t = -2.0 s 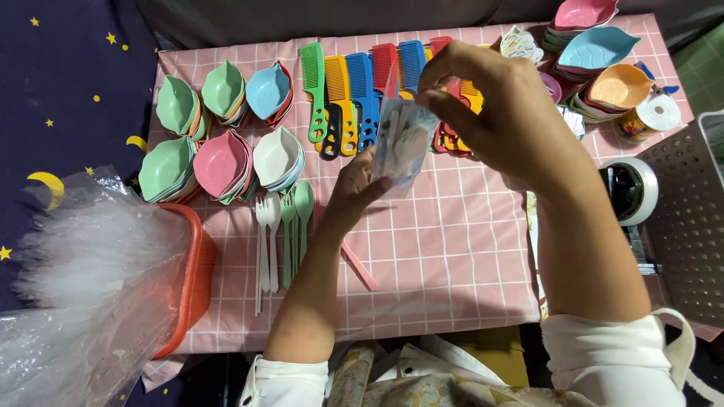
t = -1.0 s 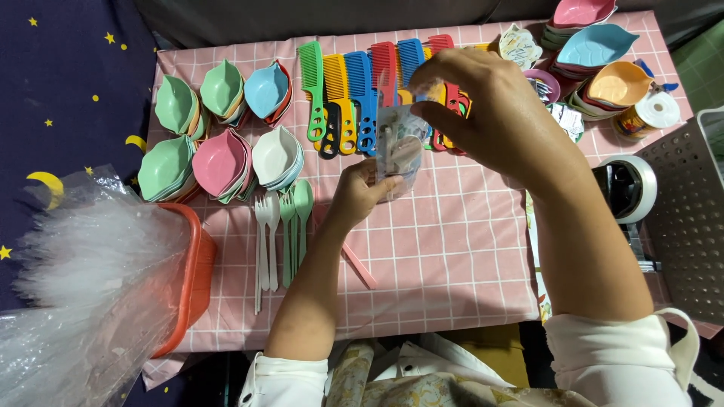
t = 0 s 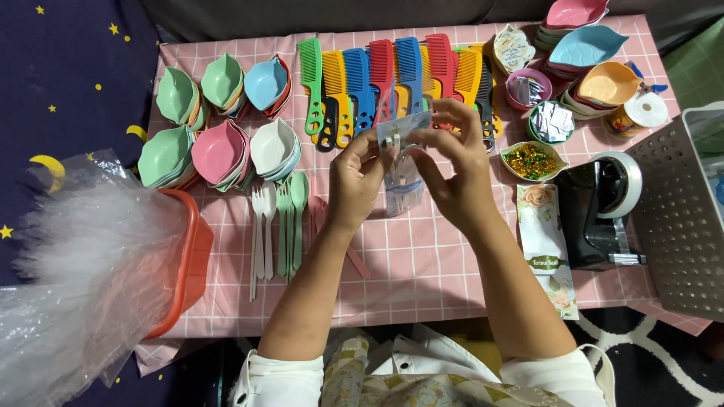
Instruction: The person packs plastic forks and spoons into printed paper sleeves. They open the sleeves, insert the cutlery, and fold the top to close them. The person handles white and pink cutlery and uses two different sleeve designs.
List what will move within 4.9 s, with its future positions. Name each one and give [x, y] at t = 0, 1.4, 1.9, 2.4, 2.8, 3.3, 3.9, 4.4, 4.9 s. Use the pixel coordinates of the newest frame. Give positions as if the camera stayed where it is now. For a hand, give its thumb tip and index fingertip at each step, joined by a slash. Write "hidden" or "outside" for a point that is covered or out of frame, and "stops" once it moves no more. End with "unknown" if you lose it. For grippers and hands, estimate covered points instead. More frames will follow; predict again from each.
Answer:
blue sleeve packet with white cutlery: [403, 162] [414, 143] [413, 147] [440, 145] [449, 184] [447, 158] [423, 125] [415, 125] [414, 126]
left hand: [396, 149]/[398, 138] [397, 105]/[409, 87] [393, 118]/[410, 114] [404, 124]/[404, 145] [410, 170]/[447, 187] [423, 213]/[427, 177] [418, 189]/[409, 152] [412, 188]/[402, 154] [411, 188]/[402, 154]
right hand: [414, 146]/[411, 135] [441, 96]/[441, 86] [441, 121]/[440, 116] [481, 120]/[476, 116] [475, 219]/[464, 215] [464, 237]/[456, 235] [624, 234]/[625, 235] [633, 251]/[625, 248] [640, 261]/[634, 259]

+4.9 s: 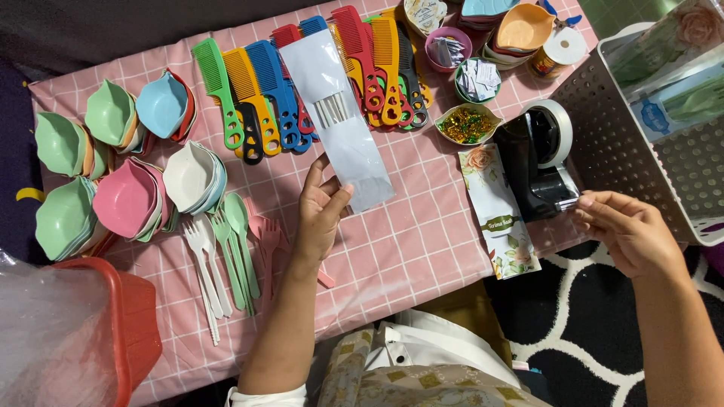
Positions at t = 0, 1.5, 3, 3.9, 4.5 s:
blue sleeve packet with white cutlery: [336, 120] [341, 119] [309, 116] [397, 136] [413, 133]
left hand: [350, 187]/[333, 152] [354, 190]/[337, 153] [332, 187]/[315, 152] [374, 215]/[376, 197] [377, 226]/[379, 190]
right hand: [585, 202]/[579, 201] [533, 223]/[556, 208] [388, 175]/[392, 159] [417, 77]/[420, 80] [448, 65]/[447, 68]

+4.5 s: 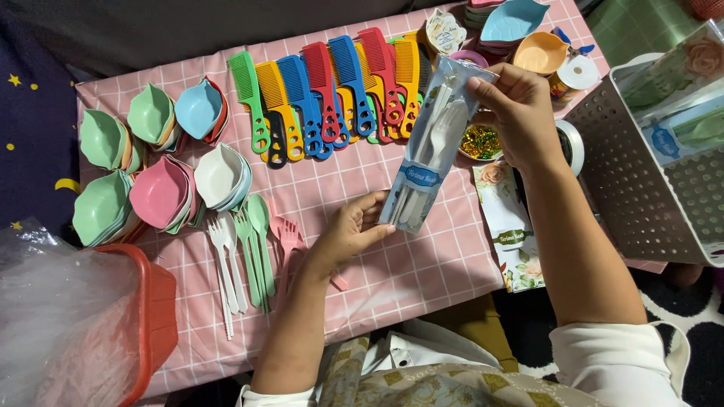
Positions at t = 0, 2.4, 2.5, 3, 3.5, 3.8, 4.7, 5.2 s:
blue sleeve packet with white cutlery: [433, 145] [721, 123] stops
rose-printed paper sleeve: [506, 224] [506, 224] [506, 224] [506, 217] [406, 201] [335, 173] [337, 168] [344, 160]
left hand: [395, 230]/[399, 196] [334, 181]/[343, 171] [334, 181]/[343, 172] [336, 182]/[345, 171] [345, 193]/[359, 172] [298, 176]/[293, 160] [348, 181]/[340, 176] [355, 183]/[350, 190]
right hand: [471, 82]/[470, 86] [657, 181]/[671, 186] [570, 224]/[587, 231] [498, 261]/[532, 250] [434, 243]/[452, 217] [387, 163]/[415, 122] [358, 171]/[357, 159] [360, 172]/[365, 181]

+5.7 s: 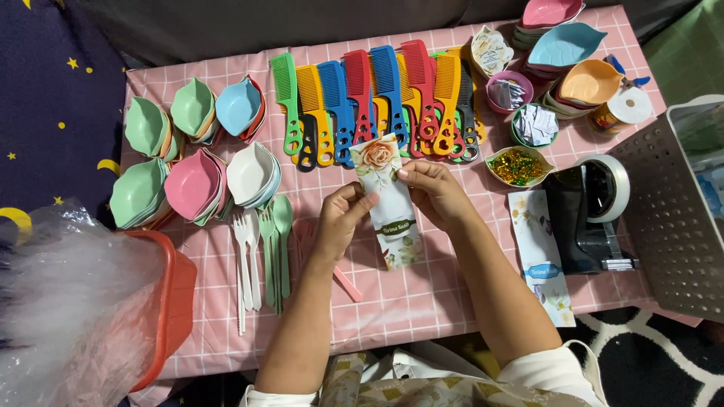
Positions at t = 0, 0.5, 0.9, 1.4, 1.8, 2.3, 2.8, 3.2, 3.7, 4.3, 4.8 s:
rose-printed paper sleeve: [388, 201] [385, 206] [384, 180] [384, 180] [382, 181] [382, 182] [387, 176] [390, 173] [396, 164] [501, 88] [413, 67]
clear plastic bag: hidden hidden hidden hidden hidden [83, 392] [292, 265] [330, 193] [351, 193] [387, 257] [396, 270]
left hand: [383, 194]/[376, 204] [375, 191]/[370, 199] [340, 195]/[327, 168] outside [138, 401]/outside [150, 366]/[130, 356] [250, 296]/[257, 277] [311, 195]/[327, 187] [336, 174]/[351, 170] [384, 186]/[390, 185] [410, 203]/[415, 203]
right hand: [396, 171]/[393, 179] [394, 176]/[399, 188] [399, 175]/[399, 179] [401, 175]/[402, 179] [398, 176]/[399, 180] [397, 177]/[398, 180] [403, 172]/[402, 173] [403, 167]/[404, 172] [411, 158]/[414, 162] [531, 88]/[525, 101] [424, 29]/[425, 41]

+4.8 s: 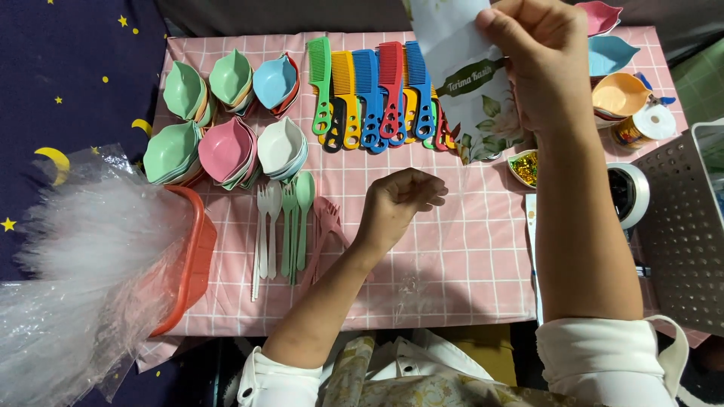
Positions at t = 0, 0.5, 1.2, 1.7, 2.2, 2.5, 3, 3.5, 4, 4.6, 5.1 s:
rose-printed paper sleeve: [462, 51] [446, 55] [415, 75] [418, 80] [407, 88] [407, 91] [411, 103] [414, 122] [412, 147] [410, 142] [393, 176]
clear plastic bag: [416, 249] [421, 248] [436, 241] [430, 240] [421, 240] [418, 240] [417, 234] [398, 228] [397, 228] [393, 227] [388, 231]
left hand: [438, 185]/[442, 187] [441, 185]/[444, 189] [439, 182]/[445, 184] [425, 185]/[443, 185] [431, 184]/[447, 183] [432, 190]/[449, 187] [415, 177]/[422, 185] [401, 179]/[399, 152] [365, 143]/[424, 156] [367, 152]/[408, 167] [372, 149]/[419, 168]
right hand: [481, 12]/[479, 25] [463, 21]/[463, 37] [435, 60]/[433, 70] [440, 71]/[436, 67] [429, 83]/[428, 81] [428, 87]/[427, 84] [428, 97]/[428, 95] [415, 147]/[424, 117] [411, 166]/[415, 136] [437, 101]/[441, 65] [414, 122]/[412, 101]

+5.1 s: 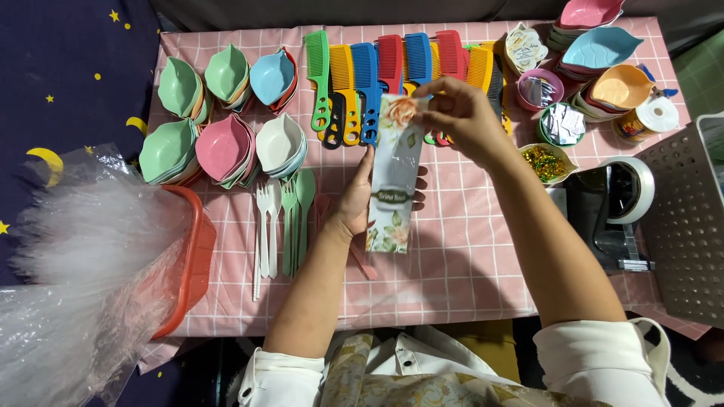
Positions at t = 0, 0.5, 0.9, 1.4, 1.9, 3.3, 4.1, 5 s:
rose-printed paper sleeve: [395, 172] [349, 153] [345, 151] [314, 135] [336, 138] [388, 167] [407, 159] [401, 161]
clear plastic bag: [390, 228] [359, 207] [354, 203] [327, 187] [345, 189] [388, 222] [395, 213] [391, 214]
pink plastic spoon: hidden hidden hidden [427, 226] [415, 200] [470, 125] [442, 122] [422, 116]
pink plastic fork: [353, 249] [387, 244] [410, 241] [434, 238] [423, 215] stops
pink plastic chopsticks: [323, 247] [323, 247] [323, 247] [323, 247] [357, 246] [417, 236] stops
left hand: [373, 145]/[421, 164] [318, 120]/[365, 115] [318, 120]/[368, 117] [277, 103]/[345, 104] [301, 103]/[368, 109] [368, 138]/[405, 137] [385, 146]/[415, 157] [376, 143]/[427, 169]
right hand: [416, 116]/[414, 95] [377, 169]/[370, 152] [367, 190]/[369, 170] [380, 186]/[381, 173] [357, 223]/[361, 224] [510, 77]/[509, 80] [466, 54]/[467, 51] [438, 62]/[435, 64]

